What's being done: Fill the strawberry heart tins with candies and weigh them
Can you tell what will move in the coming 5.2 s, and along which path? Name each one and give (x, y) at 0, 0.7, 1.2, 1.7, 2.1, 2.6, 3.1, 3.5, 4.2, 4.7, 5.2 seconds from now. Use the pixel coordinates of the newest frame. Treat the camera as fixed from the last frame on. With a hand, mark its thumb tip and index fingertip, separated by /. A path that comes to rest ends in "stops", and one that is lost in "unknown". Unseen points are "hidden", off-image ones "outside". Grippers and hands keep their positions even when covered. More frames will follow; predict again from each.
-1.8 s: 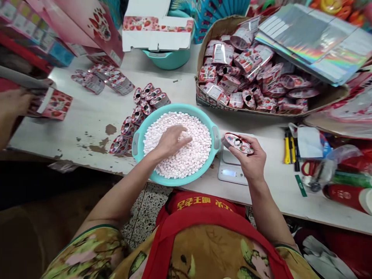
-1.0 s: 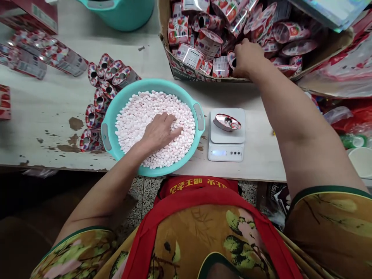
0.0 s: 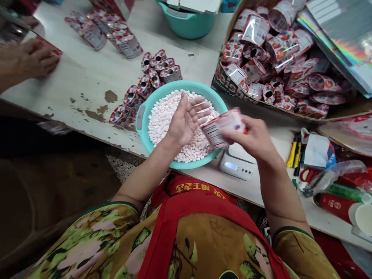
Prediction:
strawberry heart tin: (224, 128) (212, 130) (251, 145) (249, 145) (249, 145) (249, 145) (250, 144) (249, 141) (192, 74) (187, 72) (187, 72)
left hand: (190, 94)/(204, 103) (199, 105)/(200, 113) (198, 122)/(199, 119) (196, 133)/(196, 129) (196, 134)/(194, 130) (197, 135)/(196, 130) (207, 132)/(208, 126) (236, 139)/(251, 126) (200, 75)/(195, 69) (186, 108)/(185, 100) (199, 120)/(193, 114)
right hand: (225, 132)/(231, 129) (215, 142)/(218, 128) (247, 150)/(253, 142) (271, 157)/(274, 152) (272, 162)/(274, 161) (269, 163)/(271, 161) (248, 150)/(256, 144) (242, 144)/(250, 134) (264, 105)/(277, 93) (261, 107)/(271, 88) (298, 89)/(306, 78)

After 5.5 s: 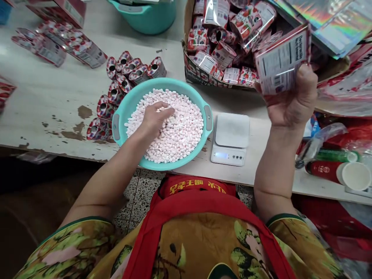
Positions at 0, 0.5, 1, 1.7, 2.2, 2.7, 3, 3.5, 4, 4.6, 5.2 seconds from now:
strawberry heart tin: (283, 60) (192, 119) (179, 118) (183, 115) (186, 114) (189, 116) (190, 117) (212, 119) (186, 124) (219, 121) (237, 124)
left hand: (174, 110)/(169, 110) (134, 77)/(157, 90) (144, 66)/(155, 90) (159, 58)/(165, 83) (162, 55)/(170, 82) (167, 53)/(179, 75) (157, 52)/(166, 71) (187, 123)/(182, 124) (141, 67)/(158, 87) (165, 85)/(167, 102) (186, 125)/(181, 118)
right hand: (296, 68)/(288, 55) (181, 128)/(184, 113) (172, 125)/(171, 113) (174, 121)/(174, 110) (176, 119)/(178, 112) (179, 121)/(180, 113) (178, 123)/(179, 110) (201, 126)/(206, 112) (177, 129)/(174, 117) (208, 126)/(214, 111) (280, 76)/(286, 69)

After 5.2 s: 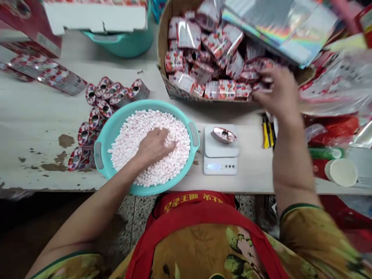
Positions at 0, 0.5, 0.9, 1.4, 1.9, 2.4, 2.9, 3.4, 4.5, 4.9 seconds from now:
strawberry heart tin: (263, 87) (223, 114) (180, 144) (167, 139) (168, 136) (170, 138) (171, 138) (176, 138) (233, 134) (247, 134)
left hand: (173, 143)/(168, 136) (145, 131)/(144, 128) (121, 114)/(131, 122) (129, 101)/(137, 119) (136, 92)/(146, 113) (141, 92)/(151, 116) (124, 90)/(149, 116) (172, 136)/(165, 135) (204, 132)/(203, 133) (221, 137)/(223, 133)

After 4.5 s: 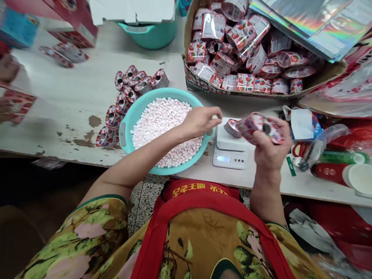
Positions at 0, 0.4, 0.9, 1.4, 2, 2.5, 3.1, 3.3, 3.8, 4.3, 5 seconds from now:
strawberry heart tin: (233, 128) (243, 129) (242, 142) (221, 141) (205, 135) (262, 141) (278, 156) (274, 156) (276, 158) (276, 156) (273, 156)
strawberry heart tin: (249, 126) (263, 127) (259, 127) (239, 129) (239, 129) (239, 129) (239, 129) (239, 129) (239, 129) (239, 129) (241, 133)
left hand: (221, 120)/(219, 121) (235, 128)/(238, 125) (237, 147)/(231, 150) (214, 143)/(207, 148) (186, 111)/(198, 125) (171, 104)/(174, 109) (203, 121)/(196, 121) (228, 124)/(230, 123) (239, 126)/(241, 129) (221, 111)/(220, 109) (245, 127)/(240, 127)

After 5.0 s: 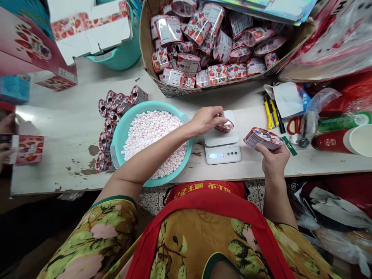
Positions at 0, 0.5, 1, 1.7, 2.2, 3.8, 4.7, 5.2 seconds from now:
strawberry heart tin: (264, 139) (251, 134) (223, 124) stops
strawberry heart tin: (224, 125) (221, 114) (148, 90) hidden hidden hidden hidden hidden
bunch of filled strawberry tins: (110, 124) (110, 124) (110, 124) (106, 104) (96, 118) (95, 110) (87, 109) (79, 115)
left hand: (224, 119)/(219, 120) (211, 118)/(212, 118) (147, 95)/(142, 92) (117, 99)/(114, 99) (93, 144)/(98, 149) (124, 115)/(125, 113) (104, 111)/(107, 104) (120, 91)/(112, 80)
right hand: (255, 144)/(266, 137) (242, 139)/(254, 132) (220, 129)/(227, 118) (223, 130)/(227, 120) (221, 130)/(229, 118) unknown

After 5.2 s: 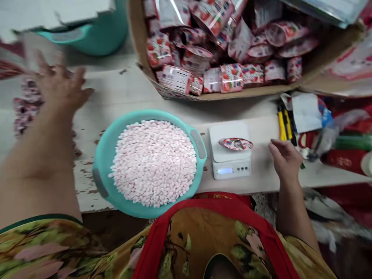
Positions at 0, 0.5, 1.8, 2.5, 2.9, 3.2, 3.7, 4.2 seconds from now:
strawberry heart tin: (235, 144) (235, 144) (58, 131) (64, 142) stops
strawberry heart tin: hidden hidden (241, 50) (233, 146) (218, 135) (194, 132) (161, 167) (166, 162)
right hand: (271, 146)/(273, 142) (267, 150)/(268, 145) (234, 74)/(243, 49) (228, 162)/(233, 136) (215, 150)/(217, 113) (193, 147)/(194, 109) (152, 180)/(147, 163) (156, 174)/(150, 156)

